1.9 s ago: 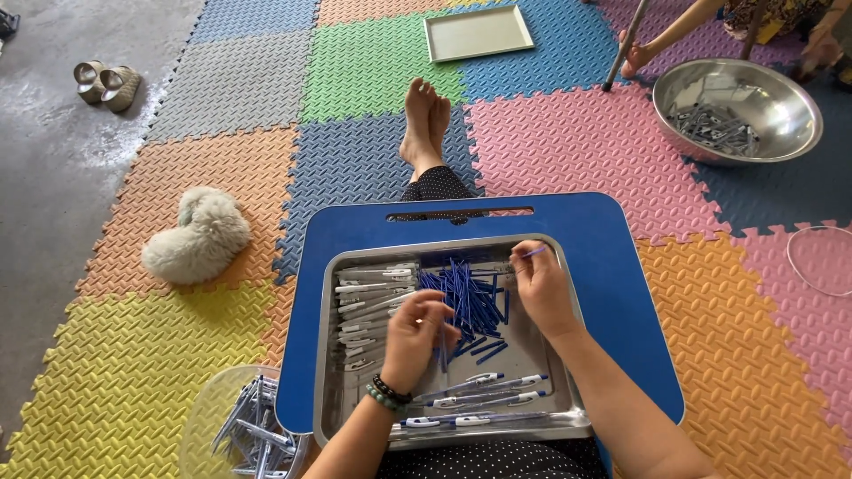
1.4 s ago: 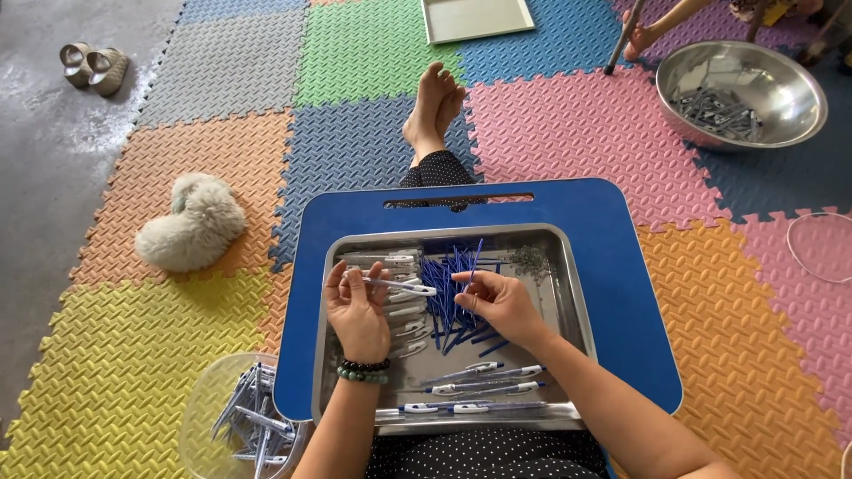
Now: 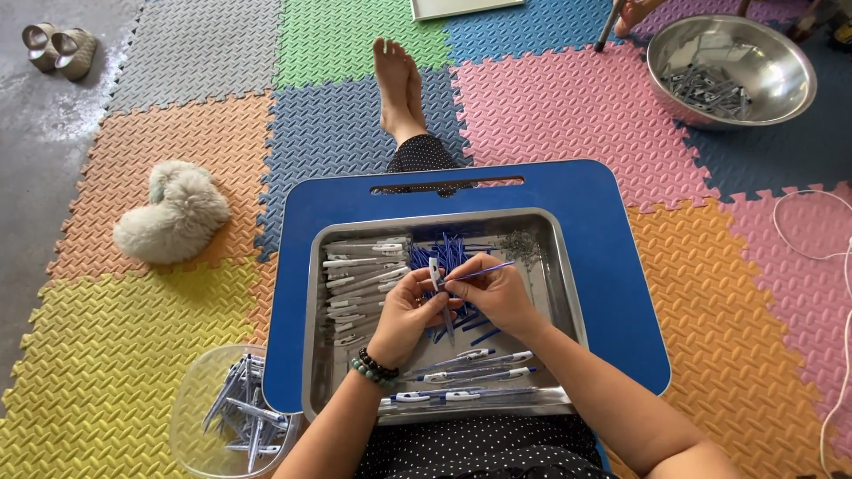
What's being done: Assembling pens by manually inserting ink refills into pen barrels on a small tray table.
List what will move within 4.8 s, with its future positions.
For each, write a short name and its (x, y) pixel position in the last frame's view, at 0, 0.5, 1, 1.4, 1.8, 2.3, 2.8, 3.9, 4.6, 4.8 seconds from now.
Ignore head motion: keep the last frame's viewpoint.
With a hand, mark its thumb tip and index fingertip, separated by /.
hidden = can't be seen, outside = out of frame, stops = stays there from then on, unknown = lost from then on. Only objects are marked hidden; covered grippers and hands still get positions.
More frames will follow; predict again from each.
white and clear pen barrel: (441, 293) (440, 293) (441, 296) (441, 296) (440, 296) (446, 300) (453, 312) (410, 277) (432, 294) (437, 293)
blue ink refill: (481, 271) (478, 278) (470, 293) (475, 286) (468, 301) hidden hidden hidden hidden hidden
left hand: (444, 294)/(440, 269) (445, 292)/(437, 271) (443, 291)/(431, 277) (443, 293)/(432, 275) (443, 293)/(431, 278) (451, 300)/(451, 281) (459, 313)/(460, 293) (410, 275)/(408, 260) (436, 294)/(431, 265) (441, 296)/(436, 265)
right hand: (447, 286)/(452, 278) (442, 290)/(450, 283) (442, 296)/(446, 289) (443, 291)/(450, 288) (444, 295)/(445, 292) (461, 257)/(455, 262) (460, 264)/(464, 275) (479, 264)/(483, 264) (480, 271)/(484, 271) (475, 254)/(479, 242)

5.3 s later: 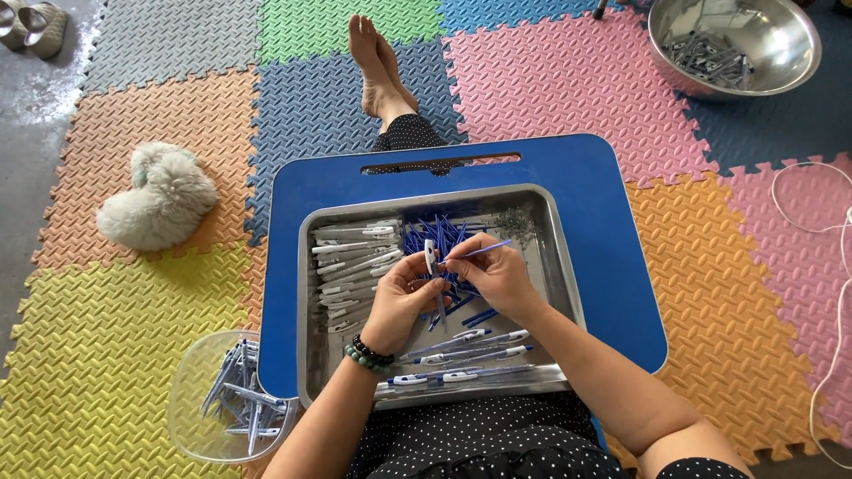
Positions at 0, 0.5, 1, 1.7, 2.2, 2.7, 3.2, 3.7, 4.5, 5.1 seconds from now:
white and clear pen barrel: (435, 279) (436, 279) (436, 277) (434, 282) (455, 306) (440, 311) (431, 309) (421, 303) (405, 287) (353, 249)
blue ink refill: (478, 251) (476, 263) (469, 281) hidden hidden hidden hidden hidden hidden hidden
blue ink refill: hidden hidden hidden hidden hidden hidden (465, 249) (473, 241) (448, 276) (511, 200)
left hand: (439, 281)/(432, 252) (443, 279)/(432, 253) (444, 276)/(428, 255) (440, 280)/(432, 255) (458, 314)/(464, 284) (445, 305)/(450, 287) (434, 288)/(441, 296) (425, 287)/(442, 275) (402, 270)/(417, 274) (368, 255)/(350, 245)
right hand: (448, 262)/(451, 257) (438, 272)/(448, 268) (438, 279)/(444, 276) (457, 251)/(450, 245) (476, 229)/(468, 240) (462, 242)/(454, 245) (480, 222)/(464, 234) (476, 232)/(468, 244) (446, 276)/(439, 272) (511, 206)/(512, 201)

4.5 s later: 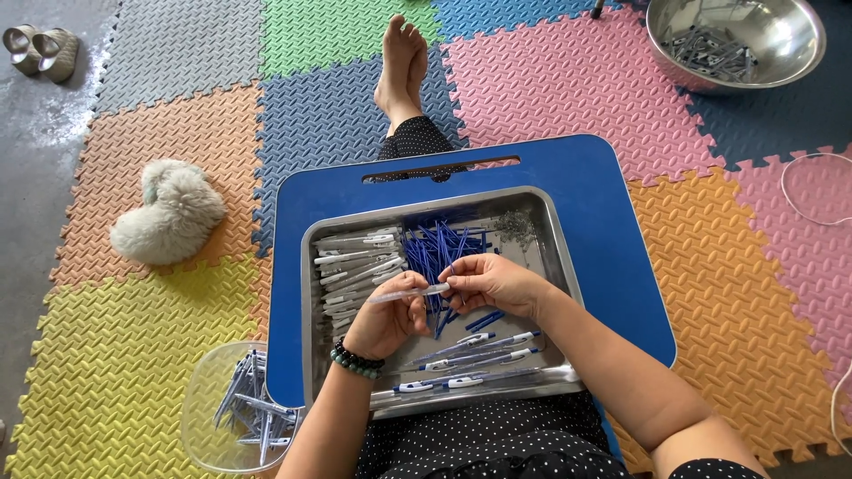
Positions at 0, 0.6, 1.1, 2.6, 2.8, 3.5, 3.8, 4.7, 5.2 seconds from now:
white and clear pen barrel: (410, 293) (359, 256) (361, 258) hidden hidden hidden hidden hidden hidden
white and clear pen barrel: (457, 346) (457, 346) (468, 343) (438, 287) (441, 285) (440, 285) (440, 283) (458, 304) (469, 320)
blue ink refill: (453, 281) (513, 205) (507, 207) (478, 255) (480, 256) (476, 266) (473, 268) hidden hidden
short blue pen plunger: hidden hidden hidden hidden hidden hidden hidden (462, 260) (508, 231)
left hand: (407, 275)/(422, 279) (373, 262)/(356, 251) (490, 352)/(484, 334) (431, 278)/(435, 256) (441, 288)/(436, 256) (442, 287)/(434, 255) (442, 285)/(430, 256) (459, 302)/(458, 269) (466, 332)/(479, 288)
right hand: (451, 281)/(443, 277) (514, 210)/(514, 205) (498, 220)/(497, 230) (447, 272)/(451, 264) (446, 277)/(453, 266) (440, 282)/(451, 275) (440, 277)/(449, 274) (457, 253)/(465, 267) (526, 210)/(510, 215)

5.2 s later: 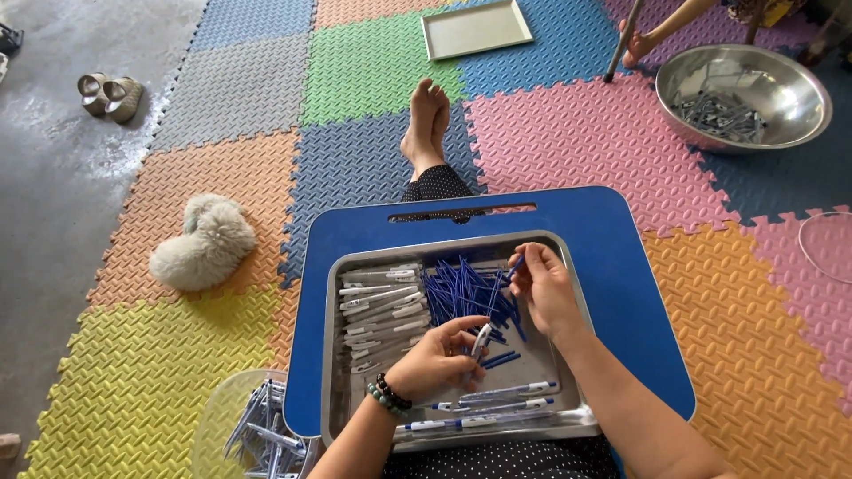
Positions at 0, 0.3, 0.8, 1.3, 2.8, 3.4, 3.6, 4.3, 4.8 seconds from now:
white and clear pen barrel: (477, 351) (462, 340) (464, 352) (455, 358) (449, 322) (384, 299) (383, 300) (384, 301) hidden
white and clear pen barrel: (503, 394) (503, 394) (503, 394) (503, 394) (503, 394) (503, 394) (503, 394) (513, 399) (490, 330)
blue ink refill: hidden hidden hidden (480, 302) (507, 270) (547, 248) (548, 250) (549, 239) (542, 243)
left hand: (474, 363)/(488, 321) (463, 339)/(465, 293) (460, 330)/(471, 309) (456, 335)/(463, 330) (444, 311)/(450, 301) (367, 310)/(362, 304) (371, 313)/(361, 296) (491, 410)/(490, 400) (488, 363)/(492, 315)
right hand: (532, 247)/(518, 251) (476, 292)/(473, 295) (467, 296)/(472, 316) (486, 277)/(480, 297) (506, 264)/(498, 268) (540, 256)/(547, 257) (543, 255)/(548, 259) (544, 253)/(550, 248) (534, 260)/(543, 252)

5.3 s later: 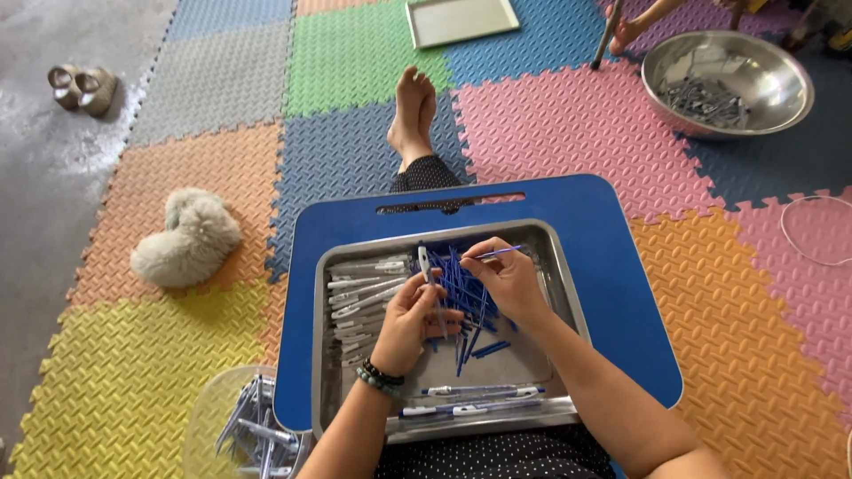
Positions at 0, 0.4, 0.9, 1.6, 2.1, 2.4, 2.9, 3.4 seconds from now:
white and clear pen barrel: (431, 286) (440, 296) (441, 299) (441, 300) (435, 296) (451, 306) (464, 321) (453, 321)
blue ink refill: (491, 253) (486, 267) (477, 270) (467, 301) (471, 265) hidden hidden hidden
short blue pen plunger: hidden hidden hidden hidden hidden (452, 264) (475, 268) (489, 262)
left hand: (428, 288)/(436, 272) (439, 301)/(439, 277) (442, 302)/(436, 277) (443, 302)/(433, 284) (438, 297)/(433, 277) (454, 312)/(450, 286) (463, 329)/(469, 304) (454, 328)/(458, 299)
right hand: (462, 263)/(467, 258) (450, 282)/(456, 275) (445, 287)/(451, 281) (442, 295)/(441, 293) (466, 299)/(461, 245) (464, 256)/(459, 269) (486, 240)/(472, 248) (491, 240)/(481, 246)

